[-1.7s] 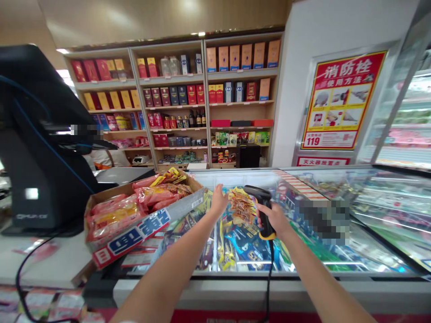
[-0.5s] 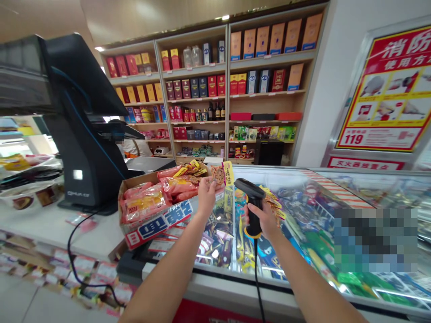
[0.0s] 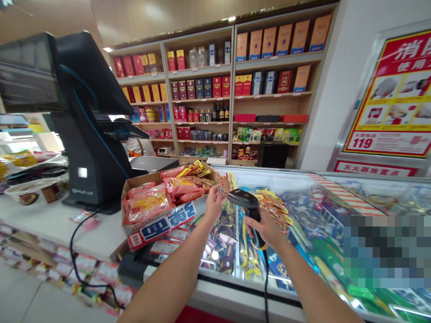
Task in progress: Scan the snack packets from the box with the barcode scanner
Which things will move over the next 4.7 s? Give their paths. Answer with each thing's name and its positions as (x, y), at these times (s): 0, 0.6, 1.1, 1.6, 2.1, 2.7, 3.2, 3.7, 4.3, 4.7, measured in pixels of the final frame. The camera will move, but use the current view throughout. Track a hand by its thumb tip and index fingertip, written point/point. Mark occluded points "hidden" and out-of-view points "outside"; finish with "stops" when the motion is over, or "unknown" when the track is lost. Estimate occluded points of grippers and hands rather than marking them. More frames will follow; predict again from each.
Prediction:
black and yellow barcode scanner: (249, 206) (249, 207) (285, 200) (306, 210) (247, 199) (246, 203) (250, 201) (246, 202) (246, 204) (271, 201)
yellow-topped snack packet: (226, 184) (225, 184) (257, 194) (277, 205) hidden hidden hidden hidden hidden hidden
yellow-topped snack packet: hidden hidden hidden hidden hidden hidden (213, 170) (214, 178) (215, 179) (237, 183)
left hand: (222, 192)/(221, 186) (223, 192)/(221, 187) (248, 196)/(246, 191) (255, 196)/(255, 193) (203, 173)/(203, 175) (197, 181)/(195, 178) (211, 178)/(204, 179) (218, 186)/(213, 190) (218, 187)/(214, 191) (235, 191)/(229, 192)
right hand: (242, 219)/(247, 219) (243, 218)/(247, 220) (274, 203)/(279, 209) (294, 212)/(299, 220) (239, 205)/(244, 209) (238, 211)/(243, 213) (243, 210)/(246, 216) (239, 212)/(243, 215) (240, 212)/(243, 217) (262, 204)/(267, 209)

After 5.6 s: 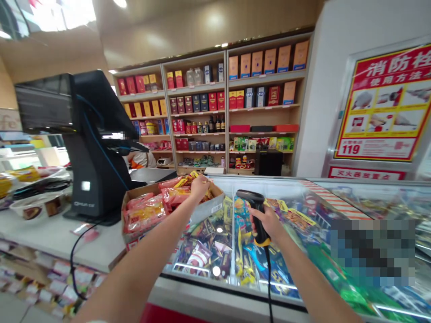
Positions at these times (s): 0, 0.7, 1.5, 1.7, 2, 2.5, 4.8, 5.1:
black and yellow barcode scanner: (255, 205) (243, 206) (251, 202) (247, 205) (243, 209) (242, 211) (244, 206) (246, 204)
yellow-topped snack packet: hidden (189, 173) (224, 202) (214, 195) (213, 196) (213, 196) hidden hidden
yellow-topped snack packet: hidden hidden hidden hidden hidden hidden (194, 171) (211, 181)
left hand: (208, 184)/(207, 181) (186, 169)/(186, 169) (218, 196)/(216, 199) (209, 195)/(208, 196) (204, 195)/(205, 196) (204, 195)/(205, 196) (193, 168)/(190, 168) (206, 185)/(206, 184)
right hand: (247, 208)/(253, 215) (236, 211)/(241, 217) (243, 208)/(248, 215) (241, 213)/(246, 216) (237, 219)/(244, 221) (237, 219)/(242, 221) (237, 212)/(242, 216) (239, 210)/(243, 215)

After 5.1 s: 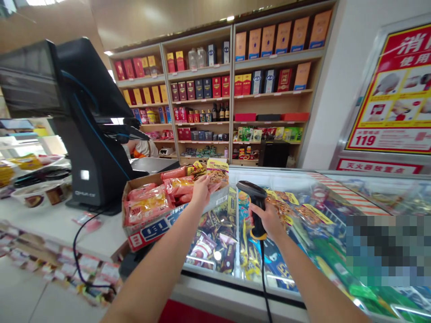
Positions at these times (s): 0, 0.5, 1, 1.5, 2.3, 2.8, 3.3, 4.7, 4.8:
black and yellow barcode scanner: (255, 197) (249, 202) (250, 202) (269, 201) (290, 203) (254, 200) stops
yellow-topped snack packet: (217, 172) (216, 183) (215, 183) (232, 186) (271, 204) hidden hidden hidden hidden
left hand: (211, 176)/(211, 176) (212, 188)/(212, 189) (213, 188)/(213, 189) (229, 189)/(228, 191) (248, 188)/(246, 187) (217, 177)/(208, 177) (213, 171)/(208, 173) (214, 189)/(213, 190) (216, 189)/(214, 191)
right hand: (247, 205)/(251, 209) (243, 211)/(248, 214) (244, 211)/(247, 217) (260, 205)/(265, 211) (280, 205)/(285, 215) (247, 206)/(253, 212) (248, 207)/(255, 213) (249, 211)/(252, 219) (248, 211)/(252, 217)

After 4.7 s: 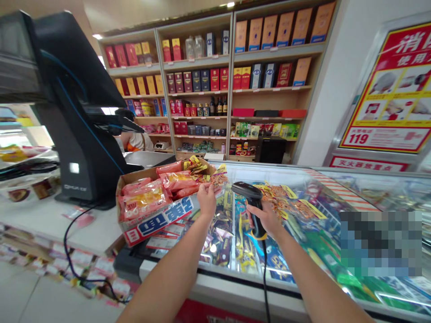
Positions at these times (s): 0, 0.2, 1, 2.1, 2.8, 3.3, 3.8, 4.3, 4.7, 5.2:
black and yellow barcode scanner: (252, 197) (252, 197) (308, 199) (248, 193) (246, 193) (249, 193) (262, 187) (252, 196) (254, 196) (242, 207)
yellow-topped snack packet: (216, 179) (217, 179) (272, 197) hidden hidden hidden hidden hidden hidden hidden
yellow-topped snack packet: hidden hidden hidden hidden hidden hidden (228, 194) (225, 180) (214, 192) (203, 189)
left hand: (212, 184)/(211, 185) (213, 184)/(212, 185) (273, 191)/(270, 193) (203, 176)/(198, 166) (206, 169)/(204, 172) (201, 173)/(199, 177) (225, 193)/(224, 200) (223, 183)/(223, 188) (224, 192)/(220, 200) (214, 185)/(217, 188)
right hand: (246, 206)/(249, 213) (246, 206)/(249, 212) (297, 202)/(299, 213) (241, 200)/(245, 205) (239, 202)/(243, 205) (240, 200)/(246, 205) (254, 193)/(256, 199) (245, 208)/(250, 211) (250, 207)/(250, 208) (239, 217)/(242, 222)

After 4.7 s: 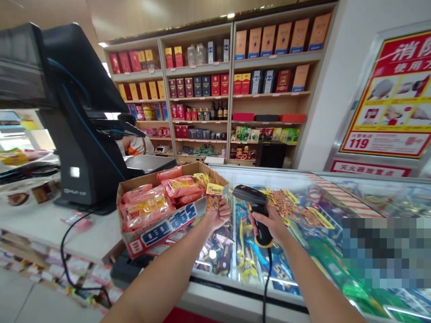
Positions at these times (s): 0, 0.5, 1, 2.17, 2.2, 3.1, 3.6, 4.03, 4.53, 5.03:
black and yellow barcode scanner: (255, 202) (243, 213) (242, 213) (287, 205) (283, 205) (256, 201) (259, 199) (253, 203) (250, 206) (251, 207)
yellow-topped snack packet: (215, 197) (204, 194) (204, 194) hidden hidden hidden hidden hidden hidden hidden
yellow-topped snack packet: hidden hidden hidden hidden hidden (212, 173) (236, 196) (226, 191) (215, 184) (215, 184)
left hand: (224, 197)/(220, 205) (215, 189)/(218, 193) (215, 189)/(219, 193) (243, 188)/(243, 188) (238, 186)/(239, 187) (205, 170)/(205, 170) (227, 190)/(227, 192) (231, 197)/(228, 190) (212, 190)/(213, 190) (212, 190)/(213, 191)
right hand: (251, 213)/(251, 214) (240, 224)/(243, 229) (240, 224)/(243, 230) (276, 209)/(281, 218) (272, 207)/(277, 216) (249, 207)/(252, 212) (251, 206)/(252, 212) (246, 212)/(245, 215) (245, 217)/(250, 223) (245, 217)/(249, 223)

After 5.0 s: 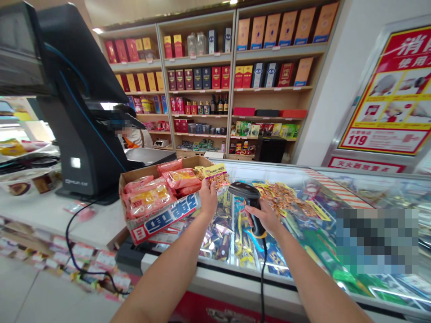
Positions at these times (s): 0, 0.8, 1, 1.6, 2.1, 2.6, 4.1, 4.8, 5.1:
black and yellow barcode scanner: (250, 197) (281, 194) (309, 198) (265, 191) (250, 195) (256, 192) (250, 197) (298, 196) (310, 201)
yellow-topped snack packet: (215, 176) (248, 183) (270, 186) hidden hidden hidden hidden hidden hidden
yellow-topped snack packet: hidden hidden hidden hidden hidden (223, 183) (213, 179) (258, 184) (271, 195)
left hand: (212, 182)/(213, 183) (248, 187)/(247, 183) (271, 186)/(269, 182) (219, 171)/(217, 173) (216, 176)/(214, 175) (216, 186)/(213, 185) (202, 187)/(205, 189) (248, 184)/(253, 182) (257, 186)/(265, 185)
right hand: (244, 207)/(248, 212) (272, 196)/(275, 204) (297, 199)/(299, 206) (257, 194)/(261, 202) (242, 202)/(248, 204) (249, 202)/(251, 209) (246, 209)/(249, 214) (288, 198)/(293, 207) (298, 202)/(303, 212)

